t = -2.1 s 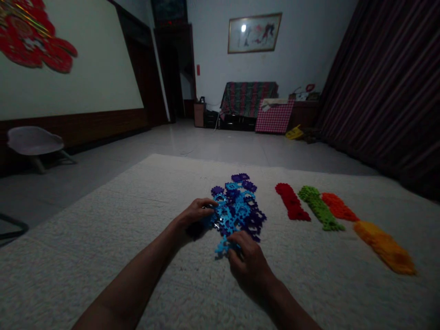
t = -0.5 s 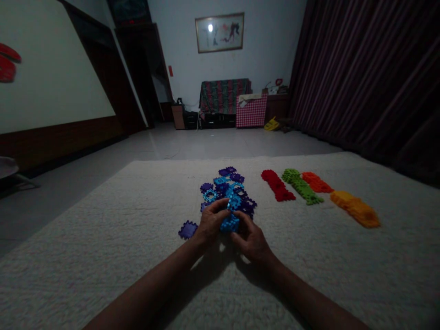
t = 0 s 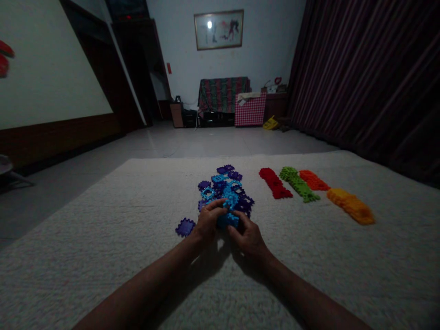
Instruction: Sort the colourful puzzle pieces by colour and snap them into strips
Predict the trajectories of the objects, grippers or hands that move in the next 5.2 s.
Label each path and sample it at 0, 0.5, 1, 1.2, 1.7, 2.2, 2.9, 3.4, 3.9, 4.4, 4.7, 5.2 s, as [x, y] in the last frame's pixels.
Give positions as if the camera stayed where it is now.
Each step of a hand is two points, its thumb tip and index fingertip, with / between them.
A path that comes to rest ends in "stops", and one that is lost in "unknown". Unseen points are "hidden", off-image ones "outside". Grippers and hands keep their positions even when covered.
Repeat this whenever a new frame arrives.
stack of light-blue puzzle pieces: [228, 218] [234, 218] [236, 219] [232, 217] [228, 216] [230, 232] [234, 234] [240, 234] [238, 236] [241, 239] stops
left hand: [229, 210]/[228, 201] [228, 205]/[225, 204] [234, 212]/[232, 204] [238, 221]/[233, 204] [232, 216]/[228, 201] [229, 238]/[233, 219] [227, 227]/[233, 218] [236, 242]/[241, 219] [218, 214]/[219, 206] [228, 214]/[219, 203] [224, 214]/[222, 204] [216, 216]/[224, 206]
right hand: [229, 226]/[228, 216] [235, 217]/[235, 214] [236, 218]/[236, 210] [236, 226]/[232, 212] [241, 235]/[236, 225] [254, 281]/[248, 268] [239, 239]/[237, 230] [239, 241]/[238, 219] [239, 243]/[235, 229] [242, 247]/[239, 231] stops

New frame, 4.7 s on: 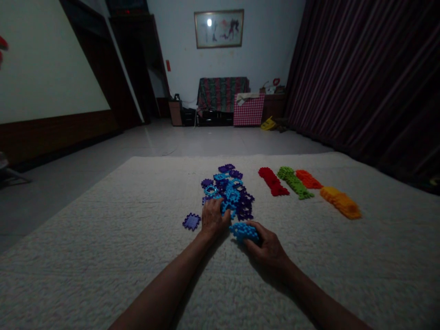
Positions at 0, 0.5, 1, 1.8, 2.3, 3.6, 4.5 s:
stack of light-blue puzzle pieces: [244, 232] [245, 231] [244, 234] [245, 230] [246, 226] [244, 223] [254, 185]
left hand: [226, 209]/[224, 200] [220, 211]/[227, 202] [221, 212]/[223, 203] [216, 212]/[220, 209] [228, 211]/[230, 207] [233, 210]/[238, 208] [224, 170]/[225, 169]
right hand: [246, 238]/[243, 224] [246, 237]/[243, 225] [247, 240]/[241, 228] [247, 237]/[243, 225] [247, 232]/[244, 221] [242, 228]/[242, 210] [252, 183]/[255, 180]

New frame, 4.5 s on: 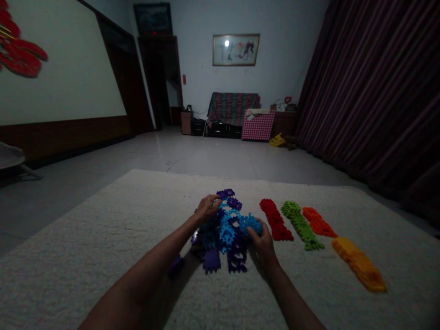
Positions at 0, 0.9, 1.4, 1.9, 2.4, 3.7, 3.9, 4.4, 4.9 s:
left hand: [220, 201]/[221, 199] [232, 207]/[233, 203] [229, 204]/[231, 205] [230, 210]/[233, 205] [242, 247]/[243, 236] [236, 226]/[242, 223] [236, 226]/[242, 225] [236, 226]/[242, 226] [236, 227]/[242, 229]
right hand: [249, 225]/[253, 218] [250, 226]/[254, 219] [244, 227]/[247, 219] [249, 224]/[254, 218] [257, 224]/[259, 222] [251, 241]/[245, 229] [251, 241]/[244, 227] [252, 244]/[245, 227] [256, 243]/[247, 224]

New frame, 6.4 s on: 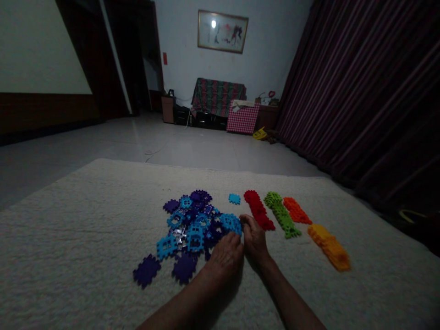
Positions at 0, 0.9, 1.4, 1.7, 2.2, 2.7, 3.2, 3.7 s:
light-blue triangle piece: hidden hidden hidden hidden [230, 218] [236, 205] [225, 205] [225, 205]
left hand: [239, 255]/[245, 254] [235, 252]/[241, 238] [235, 255]/[241, 242] [234, 251]/[240, 247] stops
right hand: [246, 224]/[239, 217] [243, 225]/[237, 217] [236, 203]/[233, 199] unknown

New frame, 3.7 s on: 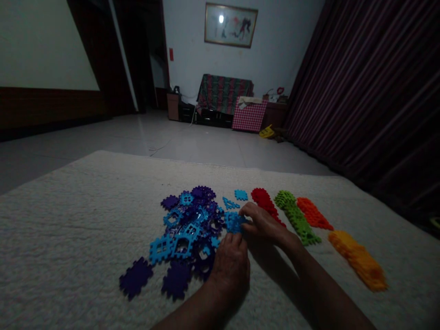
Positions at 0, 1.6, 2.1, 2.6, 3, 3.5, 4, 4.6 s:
light-blue square window piece: [236, 220] [251, 211] [242, 193] [241, 194] [241, 194] [241, 194] [241, 194] hidden
light-blue square window piece: hidden hidden hidden hidden [233, 219] [239, 216] [244, 213] [241, 193]
right hand: [246, 224]/[240, 218] [254, 216]/[246, 201] [245, 198]/[240, 192] [244, 219]/[237, 207] [245, 234]/[232, 214] unknown

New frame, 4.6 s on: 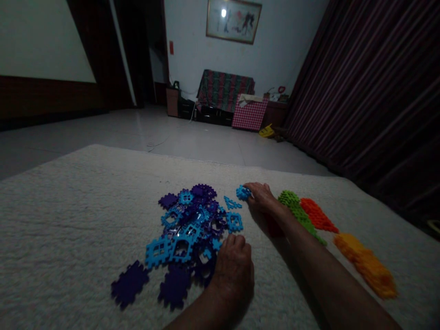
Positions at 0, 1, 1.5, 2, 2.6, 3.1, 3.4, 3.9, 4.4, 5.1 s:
light-blue square frame piece: hidden hidden [237, 220] [241, 205] [245, 192] stops
left hand: [246, 260]/[251, 258] [246, 259]/[252, 256] [245, 259]/[251, 256] [245, 260]/[250, 259] [245, 261]/[250, 259] [245, 260]/[251, 260] [246, 262]/[251, 259] [241, 258]/[243, 248] [240, 255]/[239, 247] [238, 254]/[240, 250]
right hand: [250, 197]/[242, 189] [245, 229]/[234, 212] [249, 230]/[237, 211] unknown

